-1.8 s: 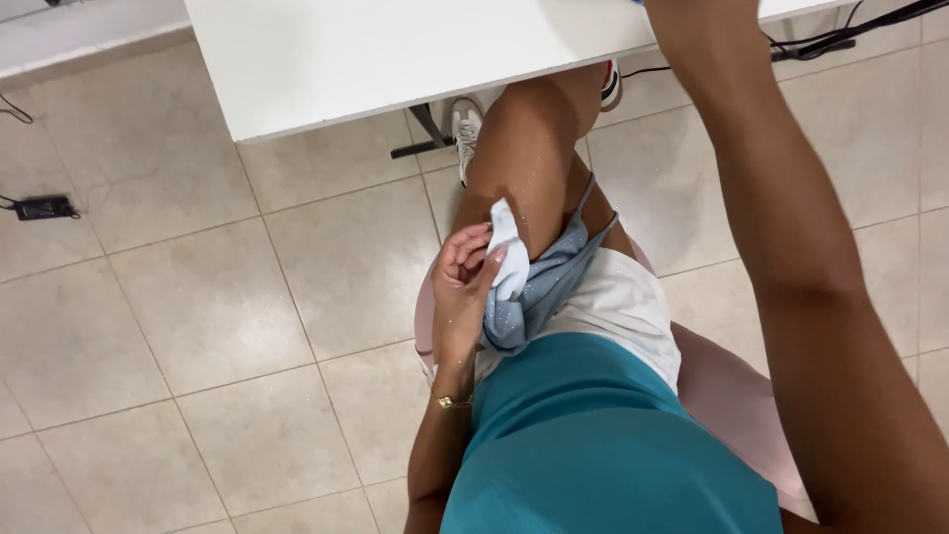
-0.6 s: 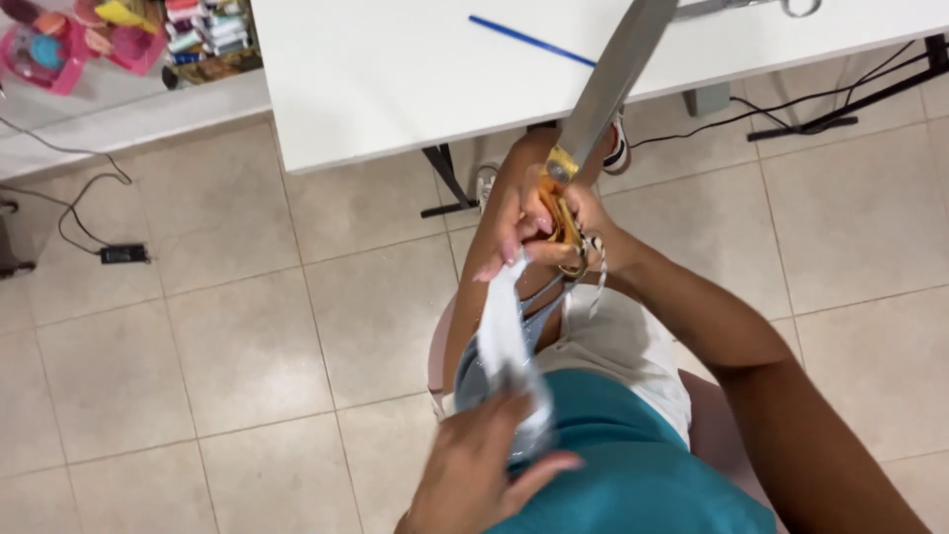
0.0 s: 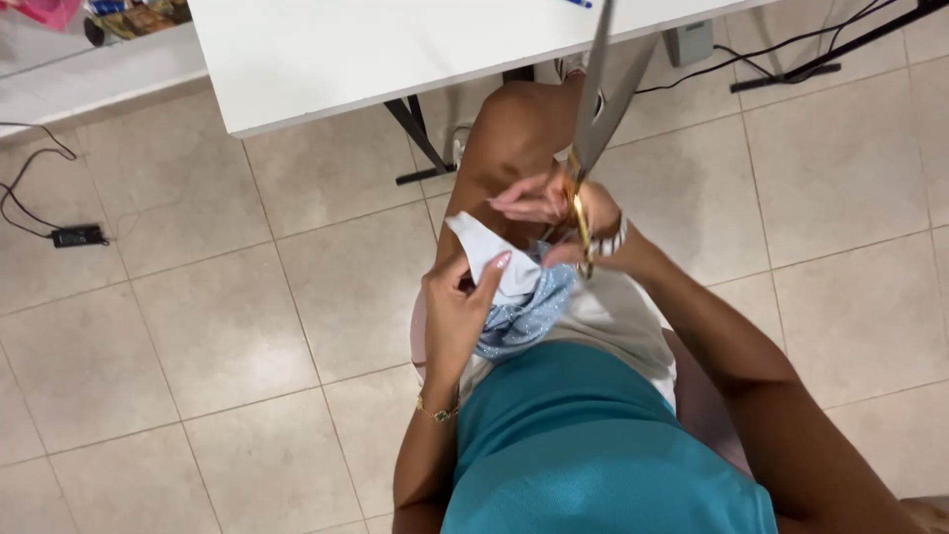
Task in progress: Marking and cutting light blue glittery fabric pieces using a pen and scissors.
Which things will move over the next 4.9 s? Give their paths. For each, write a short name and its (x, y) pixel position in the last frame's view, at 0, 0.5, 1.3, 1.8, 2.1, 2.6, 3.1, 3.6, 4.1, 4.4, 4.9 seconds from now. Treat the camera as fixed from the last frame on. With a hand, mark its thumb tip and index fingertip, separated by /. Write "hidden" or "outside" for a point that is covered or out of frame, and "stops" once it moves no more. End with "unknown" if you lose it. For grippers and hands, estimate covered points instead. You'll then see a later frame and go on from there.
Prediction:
light blue glittery fabric piece with white lining: (512, 294) (521, 293) (517, 267) (511, 269) (511, 274) stops
large gold-handled scissors: (575, 178) (560, 251) (579, 279) (550, 268) (548, 277) (551, 283) (551, 274) (548, 280) (546, 284) (540, 274) (545, 274)
left hand: (506, 259)/(498, 283) (488, 229)/(500, 212) (490, 223)/(498, 199) (494, 218)/(479, 194) (493, 222)/(474, 200) (494, 226)/(475, 201) stops
right hand: (538, 256)/(553, 208) (537, 295)/(550, 280) (589, 316)/(587, 306) (556, 309)/(550, 289) (558, 320)/(562, 306) (553, 323)/(562, 307) (554, 307)/(564, 310) (546, 314)/(566, 299) (555, 321)/(569, 305) (542, 311)/(553, 303) (542, 308)/(562, 313)

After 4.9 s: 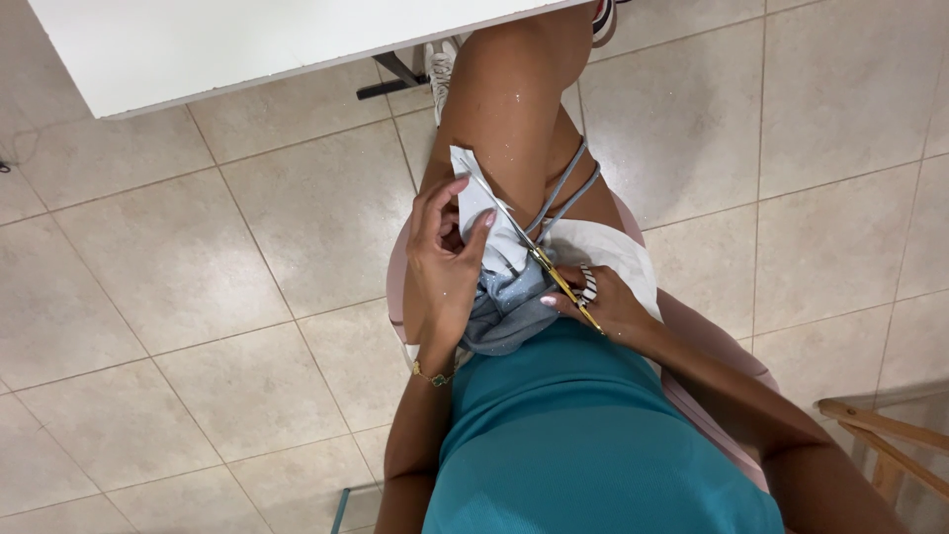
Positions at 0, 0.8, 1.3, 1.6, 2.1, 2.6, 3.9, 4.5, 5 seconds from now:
large gold-handled scissors: (540, 255) (535, 253) (530, 248) (531, 248) (529, 249) (524, 246) stops
left hand: (490, 211)/(464, 180) (496, 216)/(469, 184) (502, 221)/(476, 189) (504, 222)/(480, 191) (483, 200)/(483, 190) (487, 206)/(477, 191) (491, 210)/(480, 194) stops
right hand: (536, 298)/(556, 298) (533, 300)/(545, 296) (530, 293)/(536, 282) (521, 292)/(541, 292) (512, 290)/(535, 276) (525, 291)/(538, 262) (521, 288)/(527, 267) (515, 286)/(523, 279) (520, 290)/(526, 283)

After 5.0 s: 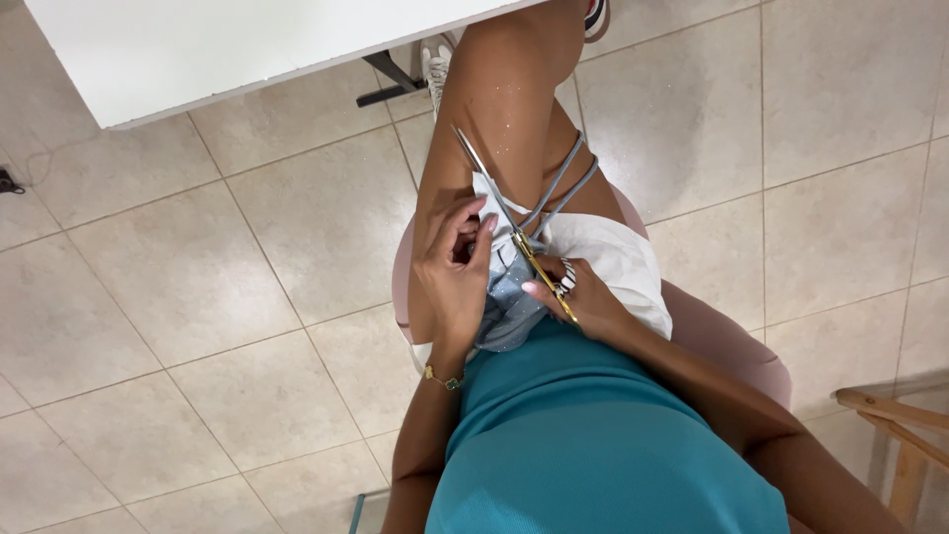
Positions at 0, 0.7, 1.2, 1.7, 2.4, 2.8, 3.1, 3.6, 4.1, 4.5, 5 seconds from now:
light blue glittery fabric piece with white lining: (507, 285) (508, 286) (508, 288) (510, 289) (514, 286) (510, 281) (507, 282) (506, 276) (517, 291) (529, 298) (514, 306)
large gold-handled scissors: (520, 242) (520, 243) (521, 243) (519, 245) (501, 182) (494, 175) (516, 65) (522, 125) (527, 182) (559, 167) (588, 141)
left hand: (490, 217)/(481, 200) (491, 221)/(483, 203) (494, 224)/(485, 206) (495, 223)/(485, 206) (490, 231)/(470, 210) (476, 230)/(446, 200) (476, 233)/(445, 202) (489, 232)/(456, 190) (506, 244)/(480, 219) (528, 265)/(499, 258) (509, 286)/(513, 279)
right hand: (521, 288)/(528, 282) (515, 280)/(529, 285) (515, 275)/(533, 288) (516, 277)/(541, 294) (495, 203)/(523, 192) (501, 194)/(515, 185) (559, 83)/(575, 50) outside (541, 239)/(551, 200) (538, 243)/(549, 221) (547, 216)/(569, 207)

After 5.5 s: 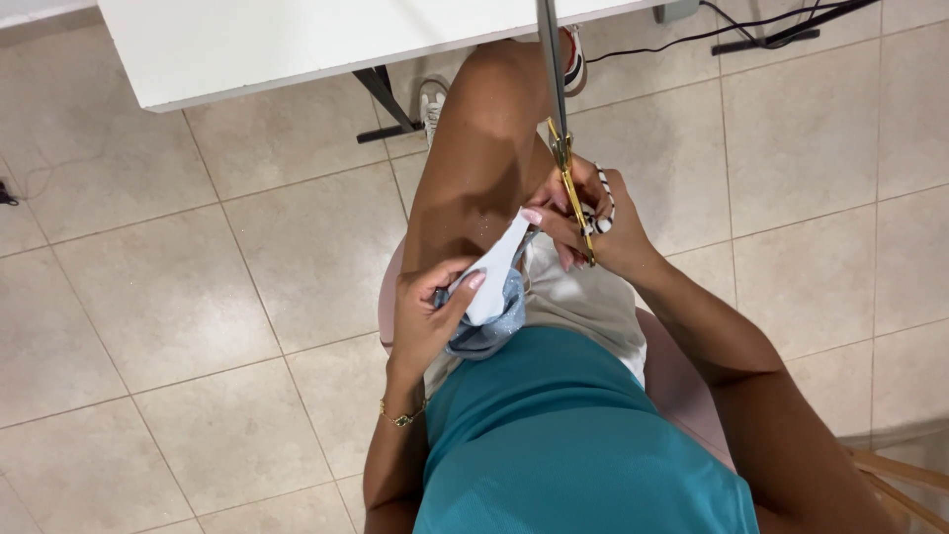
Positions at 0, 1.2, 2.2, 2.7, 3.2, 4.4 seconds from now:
light blue glittery fabric piece with white lining: (489, 298) (485, 305) (479, 280) stops
large gold-handled scissors: (560, 150) (532, 216) (552, 232) (570, 281) stops
left hand: (481, 278)/(487, 268) (503, 276)/(500, 279) (494, 286)/(489, 279) (509, 305)/(485, 285) (506, 304)/(480, 292) (505, 292)/(485, 270)
right hand: (524, 213)/(550, 211) (520, 279)/(542, 268) (555, 290)/(564, 263) (585, 337)/(605, 298) (586, 335)/(605, 303) (578, 331)/(607, 308)

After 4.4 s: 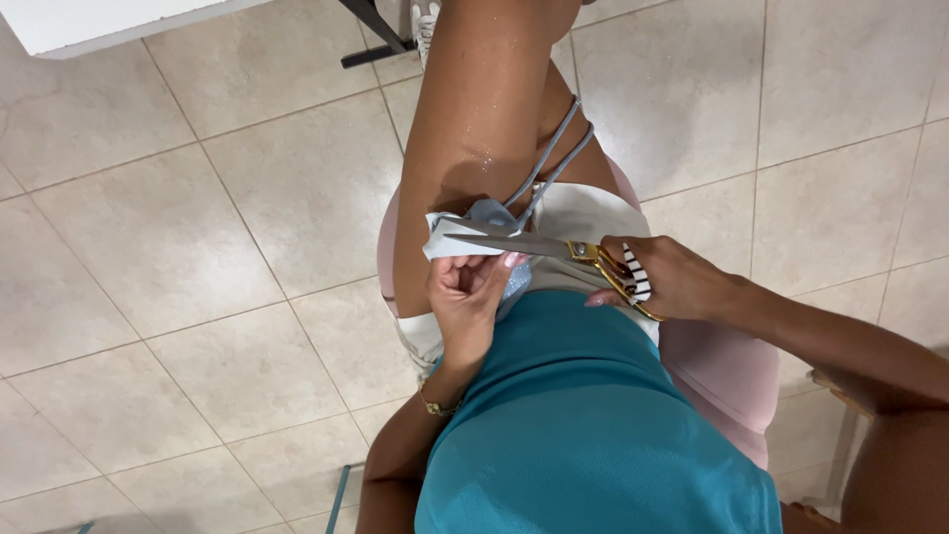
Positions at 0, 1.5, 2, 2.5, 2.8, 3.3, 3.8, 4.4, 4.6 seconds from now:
light blue glittery fabric piece with white lining: (482, 242) (487, 250) (486, 250) (486, 248) (482, 243) (494, 259) (488, 250) (473, 217) (477, 205)
left hand: (510, 260)/(487, 236) (454, 225)/(489, 204) (461, 227)/(498, 209) (460, 234)/(503, 208) (470, 230)/(501, 226) (434, 215)/(398, 176) (498, 254)/(465, 226) (547, 289)/(497, 260) (519, 271)/(481, 237)

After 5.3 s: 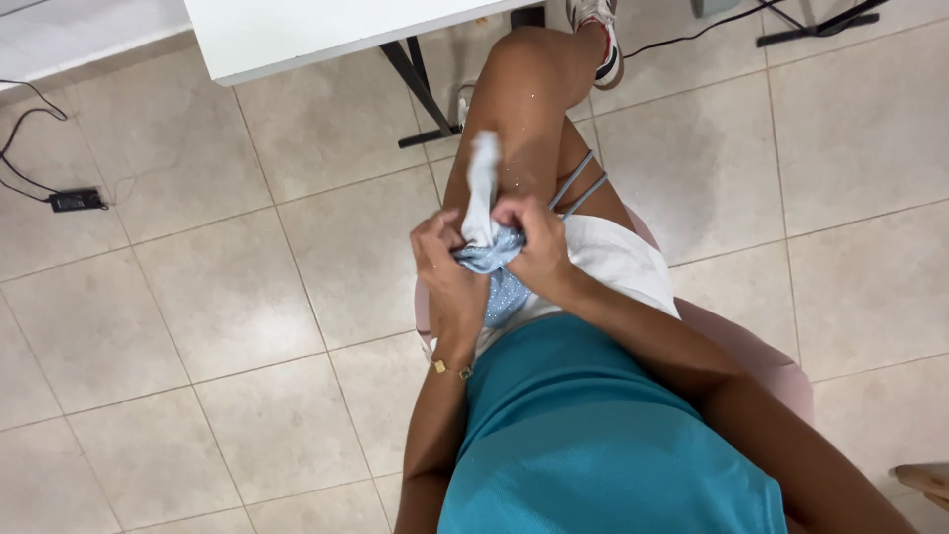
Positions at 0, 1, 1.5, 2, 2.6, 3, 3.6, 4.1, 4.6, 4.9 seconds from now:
light blue glittery fabric piece with white lining: (491, 252) (499, 267) (507, 275) (469, 275) (472, 274) (468, 275) (484, 273) (496, 271) (482, 274) (478, 280)
left hand: (487, 231)/(453, 220) (500, 251)/(483, 271) (511, 283)/(507, 296) (490, 261)/(419, 218) (464, 231)/(428, 228) (472, 241)/(455, 241) (475, 249)/(447, 260) (495, 267)/(476, 231) (494, 274)/(469, 250) (471, 278)/(459, 239)
right hand: (486, 229)/(498, 218) (483, 270)/(501, 232) (502, 256)/(516, 242) (491, 302)/(492, 290) (473, 279)/(473, 261) (463, 285)/(468, 258) (470, 239)/(475, 224) (500, 218)/(476, 206) (496, 236)/(450, 211) (473, 237)/(441, 226)

